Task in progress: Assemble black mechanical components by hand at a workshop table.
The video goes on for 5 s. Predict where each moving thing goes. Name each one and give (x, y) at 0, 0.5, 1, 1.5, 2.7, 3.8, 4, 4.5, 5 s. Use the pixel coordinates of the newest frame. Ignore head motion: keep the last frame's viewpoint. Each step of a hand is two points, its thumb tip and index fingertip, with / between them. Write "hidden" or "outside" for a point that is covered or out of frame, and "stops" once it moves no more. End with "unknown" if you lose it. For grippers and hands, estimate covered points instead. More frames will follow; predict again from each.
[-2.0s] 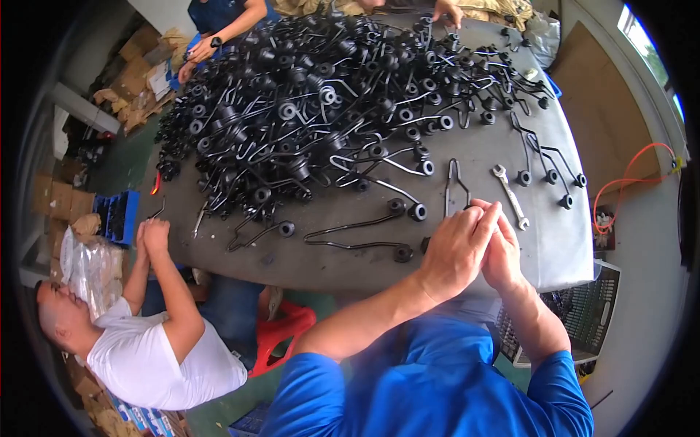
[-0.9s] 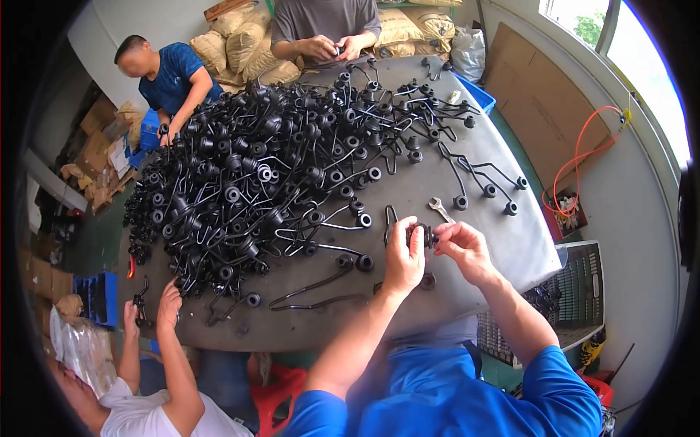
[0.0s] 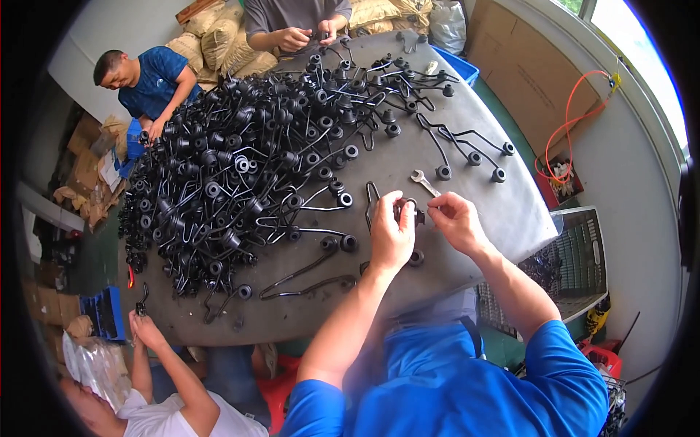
black U-shaped wire arm with round ends: (372, 203) (372, 203) (372, 203) (372, 203) (405, 242) stops
black round clamp fitting: (410, 213) (417, 214) (438, 232) (408, 237) (395, 237) stops
left hand: (409, 204)/(399, 194) (421, 211)/(408, 191) (383, 256)/(377, 229) (392, 234)/(388, 219) (400, 237)/(389, 221) (396, 239)/(386, 219) (402, 241)/(387, 222) (403, 240)/(388, 222) (394, 219)/(394, 218)
right hand: (430, 213)/(430, 211) (434, 227)/(430, 204) (431, 249)/(432, 224) (399, 252)/(398, 227) (425, 222)/(425, 208) (417, 236)/(417, 233) (418, 240)/(416, 236) (413, 248)/(410, 238) (432, 224)/(429, 214)

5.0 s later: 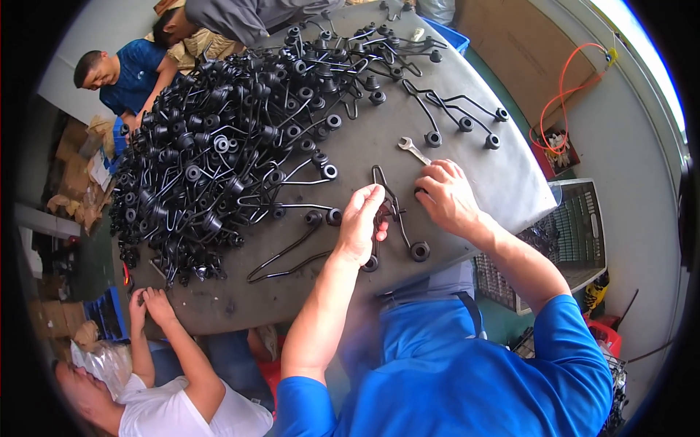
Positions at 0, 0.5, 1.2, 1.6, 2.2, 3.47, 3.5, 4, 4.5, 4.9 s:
black U-shaped wire arm with round ends: (390, 212) (386, 216) (387, 219) (387, 220) (381, 221) (382, 222) (383, 222) (386, 223) (388, 222) (372, 210)
left hand: (382, 189)/(383, 188) (355, 181)/(381, 190) (359, 186)/(384, 191) (359, 187)/(384, 193) (369, 186)/(384, 193) (369, 184)/(387, 193) (368, 184)/(387, 193) (369, 186)/(388, 194) (371, 185)/(387, 193) (362, 182)/(368, 180)
right hand: (423, 193)/(420, 182) (414, 236)/(403, 206) (452, 199)/(451, 188) (435, 205)/(435, 199) (415, 221)/(406, 216) (410, 196)/(419, 217) (412, 195)/(420, 215) (408, 198)/(417, 221) (407, 210)/(413, 211) (436, 181)/(438, 168)

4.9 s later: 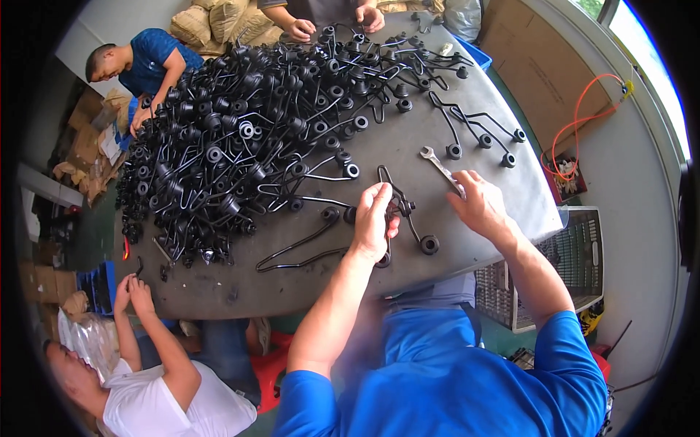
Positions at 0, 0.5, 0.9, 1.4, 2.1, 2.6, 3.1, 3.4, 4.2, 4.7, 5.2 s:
silver open-end wrench: (443, 172) (437, 181) (417, 204) (422, 186) (429, 165) stops
black U-shaped wire arm with round ends: (398, 210) (390, 194) (381, 189) (476, 213) (403, 198) (592, 219) hidden hidden hidden hidden hidden
black U-shaped wire arm with round ends: (305, 247) (305, 247) (305, 247) (305, 247) (305, 247) (305, 247) (291, 249) (308, 252) (402, 203) (372, 212) (376, 204)
black round clamp fitting: (396, 208) (381, 197) (374, 191) (458, 265) (402, 219) (598, 221) hidden hidden hidden hidden hidden
left hand: (383, 185)/(388, 184) (388, 187)/(371, 174) (377, 182)/(356, 171) (471, 287)/(475, 229) (416, 226)/(384, 177) (314, 235)/(304, 208) (274, 262)/(265, 244) (286, 272)/(277, 256) (384, 202)/(370, 176) (259, 223)/(245, 222) (260, 221)/(237, 216)
right hand: (452, 193)/(455, 180) (455, 204)/(454, 196) (433, 234)/(434, 222) (443, 215)/(439, 217) (418, 260)/(418, 232) (583, 225)/(577, 227) (564, 296)/(557, 296) (580, 263)/(574, 264) (429, 228)/(428, 195) (414, 238)/(408, 221) (424, 234)/(417, 222)

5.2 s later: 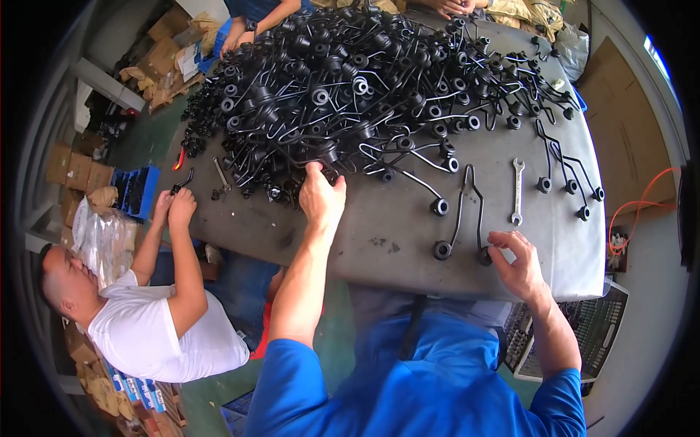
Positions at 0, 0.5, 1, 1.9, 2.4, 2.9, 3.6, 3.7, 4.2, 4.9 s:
black round clamp fitting: (328, 175) (365, 197) (514, 229) (494, 207) (492, 207) (502, 208) (510, 258) (514, 252) (501, 233) (500, 240)
left hand: (341, 178)/(319, 165) (370, 206)/(358, 180) (500, 233)/(499, 194) (487, 197)/(485, 188) (485, 199)/(483, 189) (509, 206)/(503, 189) (467, 231)/(468, 202) (455, 238)/(462, 214) (478, 249)/(479, 218) (494, 243)/(500, 229)
right hand: (495, 251)/(494, 238) (496, 246)/(496, 231) (533, 219)/(520, 227) (512, 212)/(507, 211) (514, 213)/(510, 210) (508, 225)/(510, 220) (506, 270)/(510, 244) (504, 265)/(512, 234) (503, 250)/(505, 216) (505, 252)/(500, 224)

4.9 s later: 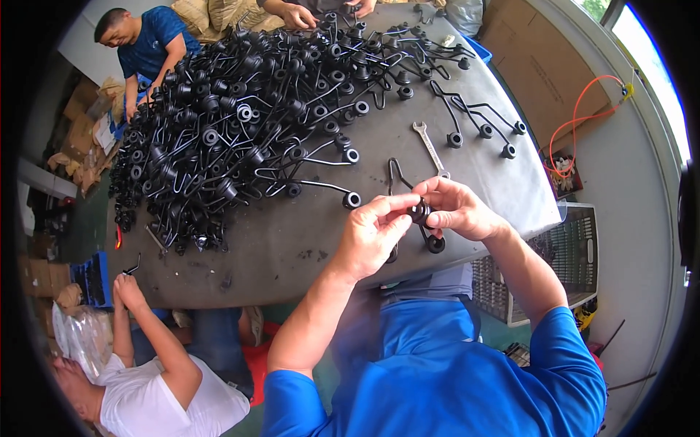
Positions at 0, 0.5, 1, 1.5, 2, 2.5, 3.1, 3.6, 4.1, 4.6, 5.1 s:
black U-shaped wire arm with round ends: (399, 188) (399, 188) (399, 188) (399, 188) (399, 188) (405, 208) (406, 204) (409, 203) (407, 201) (408, 195) (405, 204)
black round clamp fitting: (419, 211) (420, 213) (418, 208) (402, 190) (399, 204) (399, 206) (395, 208) (397, 204) stops
left hand: (412, 216)/(414, 201) (413, 223)/(405, 193) (406, 207)/(402, 186) (384, 186)/(379, 175) (386, 198)/(383, 190) (388, 202)/(384, 192) (395, 202)/(383, 185) (388, 199)/(381, 182) (395, 201)/(385, 183) (402, 205)/(386, 186) (390, 181)/(395, 179)
right hand: (428, 220)/(415, 194) (430, 222)/(417, 197) (425, 218)/(414, 195) (397, 204)/(393, 180) (395, 222)/(392, 198) (401, 220)/(391, 191) (435, 189)/(436, 177) (421, 187)/(423, 185) (420, 203)/(421, 199) (416, 229)/(415, 206) (433, 198)/(433, 188)

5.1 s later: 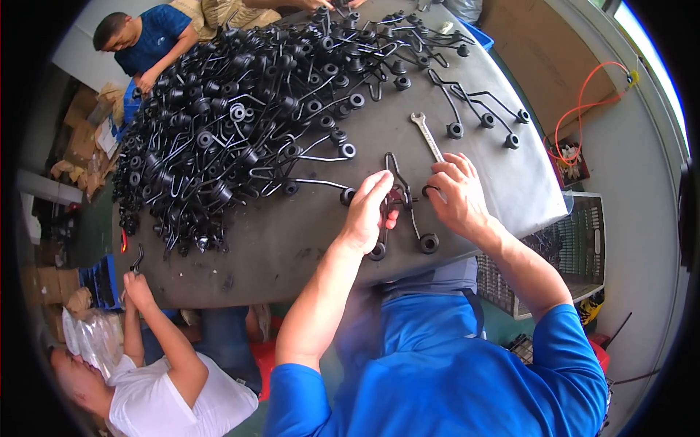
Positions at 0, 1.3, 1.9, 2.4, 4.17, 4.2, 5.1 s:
silver open-end wrench: (429, 139) (429, 139) (429, 139) (429, 139) (401, 177) (397, 182) (441, 182)
black U-shaped wire arm with round ends: (398, 203) (405, 203) (406, 202) (405, 196) (351, 178) (352, 178) (348, 184)
black round clamp fitting: (393, 198) (392, 197) (392, 202) (393, 202) (346, 178) (346, 178) (357, 216)
left hand: (387, 176)/(393, 173) (372, 166)/(397, 175) (372, 176)/(393, 182) (375, 177)/(391, 179) (335, 167)/(319, 157) (336, 166)/(321, 157) (382, 225)/(336, 161)
right hand: (433, 192)/(433, 181) (419, 207)/(417, 197) (414, 207)/(417, 207) (416, 198)/(419, 211) (431, 205)/(432, 197) (426, 213)/(428, 203) (462, 158)/(463, 176)

